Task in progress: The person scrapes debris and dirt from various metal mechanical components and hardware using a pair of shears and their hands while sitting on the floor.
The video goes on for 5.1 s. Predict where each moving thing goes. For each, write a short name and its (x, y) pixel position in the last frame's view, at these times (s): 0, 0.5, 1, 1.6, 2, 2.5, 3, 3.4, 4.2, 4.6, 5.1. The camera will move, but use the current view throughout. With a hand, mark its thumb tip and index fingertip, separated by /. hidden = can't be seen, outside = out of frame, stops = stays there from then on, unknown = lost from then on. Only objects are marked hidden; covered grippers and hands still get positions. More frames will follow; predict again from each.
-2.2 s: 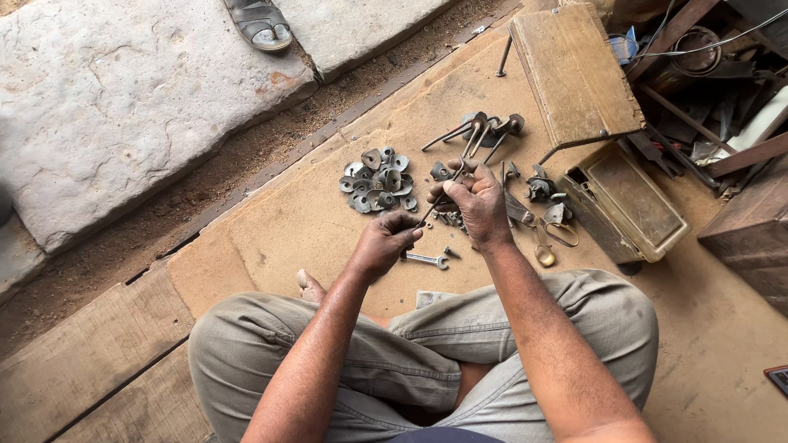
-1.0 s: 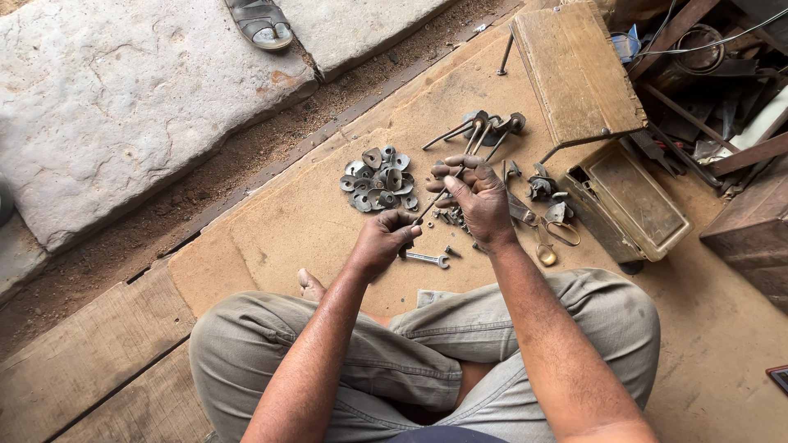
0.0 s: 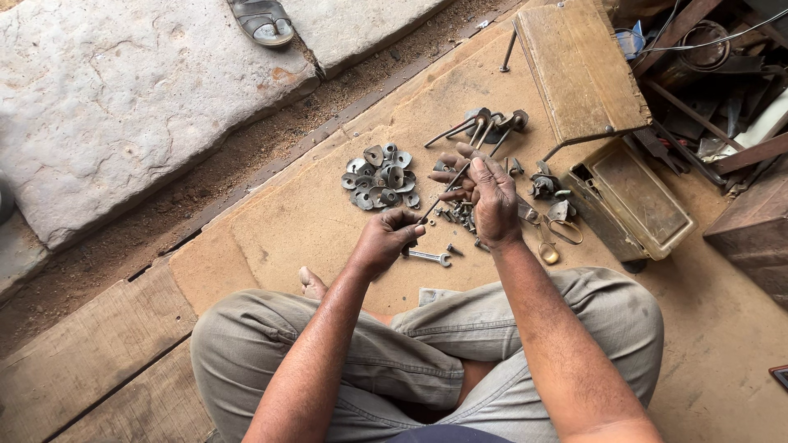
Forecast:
L-shaped hex key: (447, 188) (445, 185) (441, 195) (443, 191) (446, 190) (444, 192) (446, 188) (445, 187) (431, 203) (424, 204) (428, 198)
right hand: (481, 158)/(459, 145) (474, 158)/(460, 151) (455, 173)/(456, 169) (452, 174)/(454, 165) (454, 176)/(449, 157) (453, 175)/(448, 160) (475, 161)/(460, 147) (469, 161)/(457, 153) (419, 216)/(422, 212) (418, 214)/(425, 214) (422, 210)/(424, 217)

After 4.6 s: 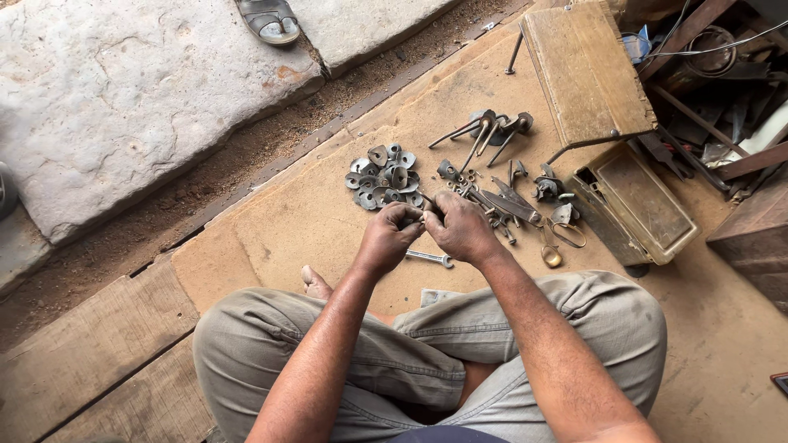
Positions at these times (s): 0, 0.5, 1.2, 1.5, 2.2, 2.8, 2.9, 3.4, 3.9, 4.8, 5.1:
L-shaped hex key: (432, 204) (435, 198) (431, 201) (435, 200) (428, 203) (426, 210) (430, 215) hidden hidden (415, 277) (415, 277)
small metal fitting with bolt: (417, 219) (417, 218) (414, 214) (410, 214) (409, 210) (394, 203) (391, 202) (379, 197) (379, 196) (382, 197) (385, 195)
left hand: (425, 224)/(422, 219) (423, 223)/(417, 216) (411, 221)/(412, 211) (413, 218)/(407, 192) (410, 210)/(407, 207) (409, 213)/(407, 216) (411, 215)/(409, 218) (370, 186)/(379, 194) (369, 186)/(380, 192) (387, 195)/(385, 187) (391, 196)/(392, 187)
right hand: (426, 214)/(432, 213) (430, 210)/(432, 216) (427, 218)/(432, 220) (427, 219)/(430, 224) (422, 223)/(429, 227) (417, 228)/(428, 224) (423, 229)/(432, 227) (425, 259)/(426, 258) (420, 270)/(417, 264) (424, 264)/(425, 258) (430, 238)/(432, 239)

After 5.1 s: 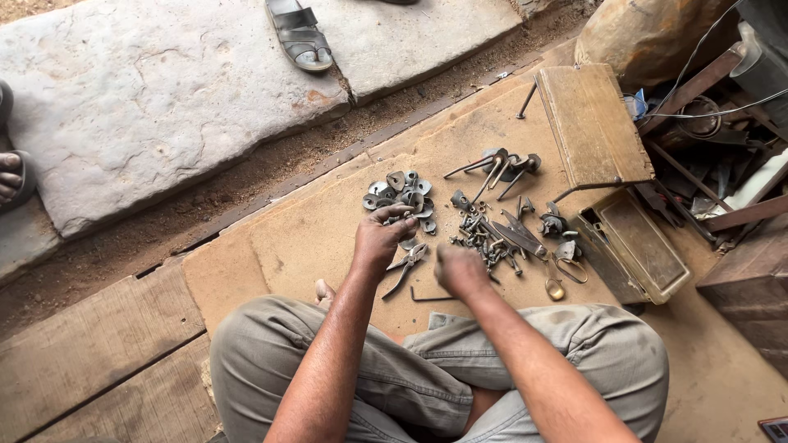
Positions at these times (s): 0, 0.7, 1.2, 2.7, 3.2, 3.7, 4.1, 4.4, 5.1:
L-shaped hex key: (431, 299) (431, 299) (431, 299) (479, 199) (475, 202) (475, 201) (473, 206) stops
small metal fitting with bolt: (406, 218) (401, 214) (401, 213) (433, 231) (433, 233) (434, 233) (434, 237) (435, 236) (441, 239)
silver open-ended wrench: (435, 274) (437, 257) (435, 253) (452, 253) stops
left hand: (412, 219)/(412, 211) (405, 214)/(404, 207) (405, 214)/(404, 207) (439, 236)/(439, 228) (439, 236)/(439, 229) (439, 240)/(441, 227) (440, 242)/(442, 230) (441, 241)/(444, 230) (445, 243)/(448, 235)
right hand: (442, 262)/(443, 263) (461, 262)/(450, 258) (448, 271)/(445, 269) (468, 201)/(467, 201) (466, 204)/(463, 203) (466, 206)/(467, 193) (502, 185)/(471, 188) (506, 185)/(488, 185) (512, 182)/(490, 186)

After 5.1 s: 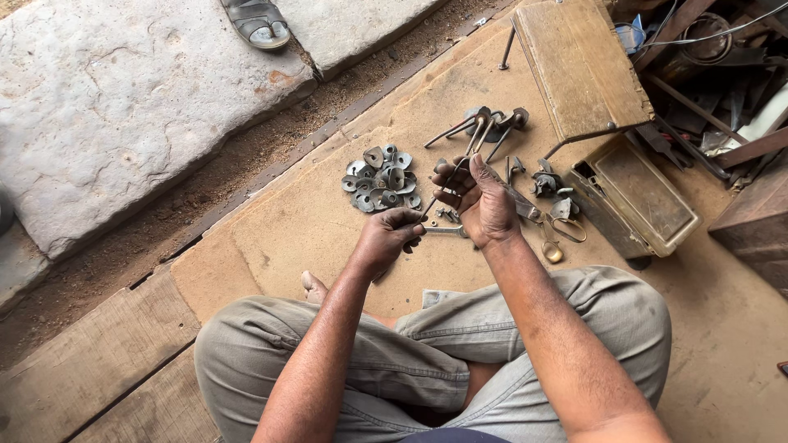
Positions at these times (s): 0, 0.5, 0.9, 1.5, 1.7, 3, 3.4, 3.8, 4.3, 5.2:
L-shaped hex key: (441, 192) (443, 195) (447, 194) (446, 202) (446, 202) hidden (402, 264) stops
small metal fitting with bolt: (417, 223) (422, 226) (424, 228) (427, 231) (426, 231) (381, 216) (379, 210) (358, 198) (366, 197) (383, 224)
brass-handled shears: (540, 218) (540, 218) (540, 218) (540, 218) (540, 218) (540, 218) (540, 218) (515, 219) (510, 207) (504, 197)
left hand: (421, 227)/(425, 218) (425, 231)/(429, 223) (426, 234)/(430, 227) (428, 236)/(430, 230) (427, 236)/(429, 230) (390, 222)/(384, 208) (380, 213)/(382, 198) (353, 197)/(350, 178) (355, 193)/(360, 179) (370, 231)/(364, 224)
right hand: (480, 156)/(458, 163) (483, 154)/(460, 165) (483, 151)/(462, 168) (460, 172)/(446, 164) (461, 170)/(449, 159) (441, 258)/(433, 251) (514, 215)/(517, 211) (534, 241)/(542, 229) (514, 213)/(517, 226) (445, 231)/(440, 230)

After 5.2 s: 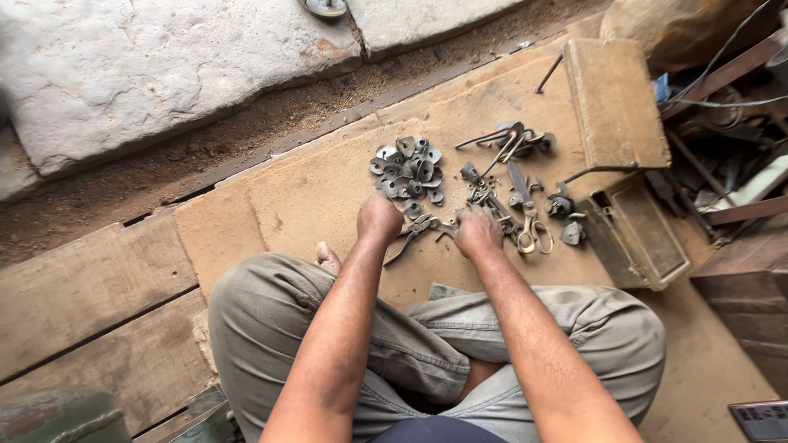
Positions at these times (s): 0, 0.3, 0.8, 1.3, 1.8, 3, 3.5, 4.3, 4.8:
small metal fitting with bolt: (409, 210) (411, 210) (411, 208) (415, 210) (415, 205) (415, 207) (413, 205) (418, 169) (434, 167)
silver open-ended wrench: (446, 226) (444, 214) (422, 228) (446, 196) (422, 234) (432, 230) (437, 209) (441, 197) (442, 196)
left hand: (396, 215)/(389, 207) (395, 218)/(402, 204) (407, 222)/(400, 222) (404, 226)/(401, 225) (407, 216)/(405, 215) (409, 218)/(404, 217) (406, 218)/(401, 219) (403, 168)/(409, 150) (424, 169)/(435, 150)
right hand: (465, 228)/(459, 226) (460, 225)/(462, 220) (431, 231)/(435, 240) (442, 223)/(447, 219) (423, 237)/(433, 244) (435, 244)/(440, 245) (433, 231)/(442, 221) (449, 208)/(436, 209) (448, 203)/(428, 201)

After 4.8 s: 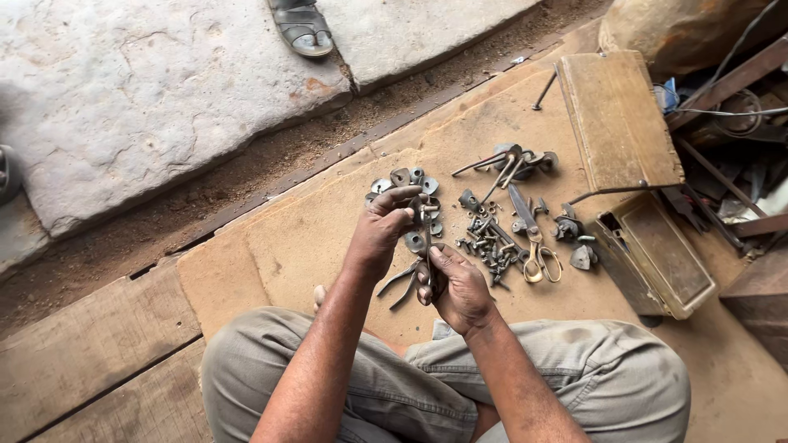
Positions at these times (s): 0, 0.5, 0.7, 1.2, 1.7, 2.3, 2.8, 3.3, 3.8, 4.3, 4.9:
small metal fitting with bolt: (420, 209) (428, 210) (430, 214) (420, 204) (415, 203) (395, 212) (402, 217) (408, 207) (402, 208) (409, 202) (414, 212)
silver open-ended wrench: (428, 244) (430, 241) (432, 241) (426, 239) (418, 250) (424, 287) (428, 302) stops
brass-handled shears: (533, 234) (533, 234) (533, 234) (533, 234) (533, 234) (533, 234) (524, 238) (528, 237) (466, 228) (428, 255) (429, 250)
left hand: (410, 213)/(420, 191) (425, 207)/(430, 201) (424, 209)/(428, 206) (419, 203)/(424, 215) (414, 204)/(421, 215) (385, 198)/(390, 204) (395, 204)/(401, 206) (399, 205)/(408, 200) (396, 200)/(400, 206) (399, 199)/(402, 200) (411, 209)/(413, 212)
right hand: (437, 248)/(416, 247) (439, 246)/(426, 253) (440, 247)/(427, 254) (433, 249)/(422, 256) (424, 250)/(408, 257) (430, 297)/(435, 294) (536, 261)/(536, 232) (521, 262)/(546, 270) (450, 265)/(456, 255) (428, 275)/(414, 289) (429, 271)/(423, 283)

